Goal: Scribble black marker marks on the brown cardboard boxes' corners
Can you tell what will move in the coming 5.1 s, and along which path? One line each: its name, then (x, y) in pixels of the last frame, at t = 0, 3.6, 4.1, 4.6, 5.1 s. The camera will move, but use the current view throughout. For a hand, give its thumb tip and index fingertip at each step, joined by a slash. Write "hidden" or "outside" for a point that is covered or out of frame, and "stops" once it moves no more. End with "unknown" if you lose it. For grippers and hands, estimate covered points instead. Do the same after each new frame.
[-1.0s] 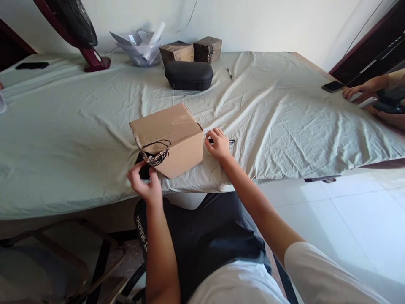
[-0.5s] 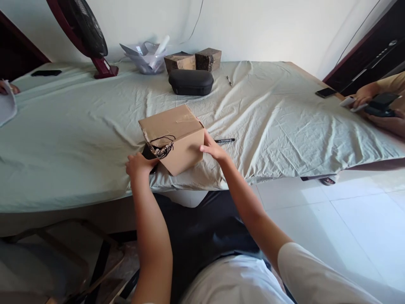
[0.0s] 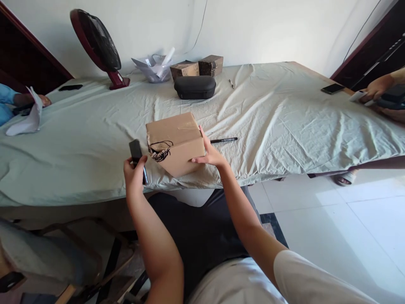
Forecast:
brown cardboard box: (176, 144) (190, 149) (189, 136) (193, 151) (189, 150)
black smartphone: (138, 160) (156, 162) stops
left hand: (143, 156)/(136, 157) (198, 176)/(196, 148) (189, 164)/(182, 158) (174, 168)/(175, 159) (169, 169)/(175, 160)

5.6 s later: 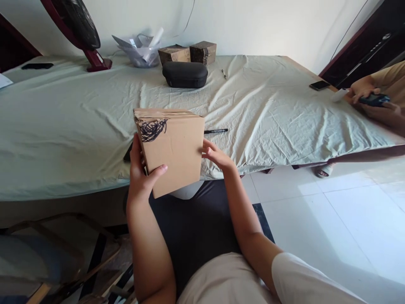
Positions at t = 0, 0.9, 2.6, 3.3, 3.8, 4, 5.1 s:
brown cardboard box: (172, 150) (165, 152) (171, 134) (173, 134) (173, 128) (165, 123) (160, 128)
black marker: (216, 131) (213, 133) (174, 108) (170, 108) (150, 92) (149, 94) (184, 104)
left hand: (166, 164)/(139, 133) (160, 167)/(137, 137) (179, 149)/(149, 134) (184, 150)/(149, 136) (185, 145)/(152, 132) (184, 143)/(149, 131) (191, 150)/(152, 134)
right hand: (202, 147)/(190, 136) (201, 133)/(207, 129) (167, 121)/(168, 122) (171, 125)/(172, 128) (171, 129)/(171, 136) (171, 130)/(171, 135) (187, 119)/(187, 123)

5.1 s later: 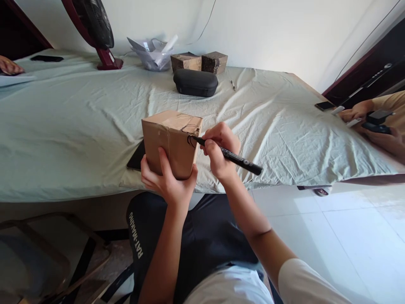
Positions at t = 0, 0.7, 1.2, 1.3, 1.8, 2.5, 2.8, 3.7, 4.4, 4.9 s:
brown cardboard box: (171, 142) (173, 141) (172, 140) (171, 141) (170, 142) (170, 143) (164, 143) (162, 149) hidden hidden
black marker: (228, 155) (237, 142) (238, 144) (237, 144) (238, 151) (242, 148) (241, 141) (232, 134) (230, 155) (224, 166)
left hand: (200, 165)/(162, 148) (198, 170)/(159, 152) (197, 172)/(159, 154) (197, 172)/(158, 154) (197, 173)/(160, 156) (198, 176)/(159, 160) (192, 176)/(151, 161) (177, 185)/(142, 161) unknown
right hand: (204, 140)/(204, 144) (207, 137)/(210, 142) (202, 139)/(210, 147) (202, 139)/(210, 147) (202, 142)/(209, 148) (206, 140)/(216, 149) (204, 135)/(216, 144) (205, 141)/(217, 146) (201, 142)/(204, 149) (194, 154)/(198, 159)

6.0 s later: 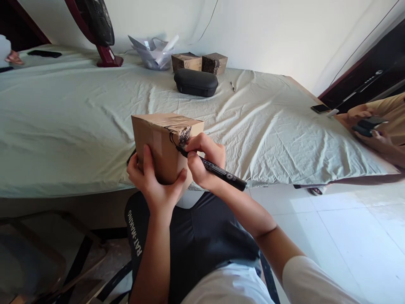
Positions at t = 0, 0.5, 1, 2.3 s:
brown cardboard box: (166, 145) (162, 150) (162, 134) (160, 136)
black marker: (212, 168) (229, 151) (224, 145) (221, 146)
left hand: (186, 170)/(146, 146) (168, 166)/(125, 147) (176, 161)/(138, 141) (171, 163)/(145, 148)
right hand: (188, 154)/(187, 157) (212, 138)/(217, 143) (222, 149)/(224, 141) (212, 144)/(209, 142)

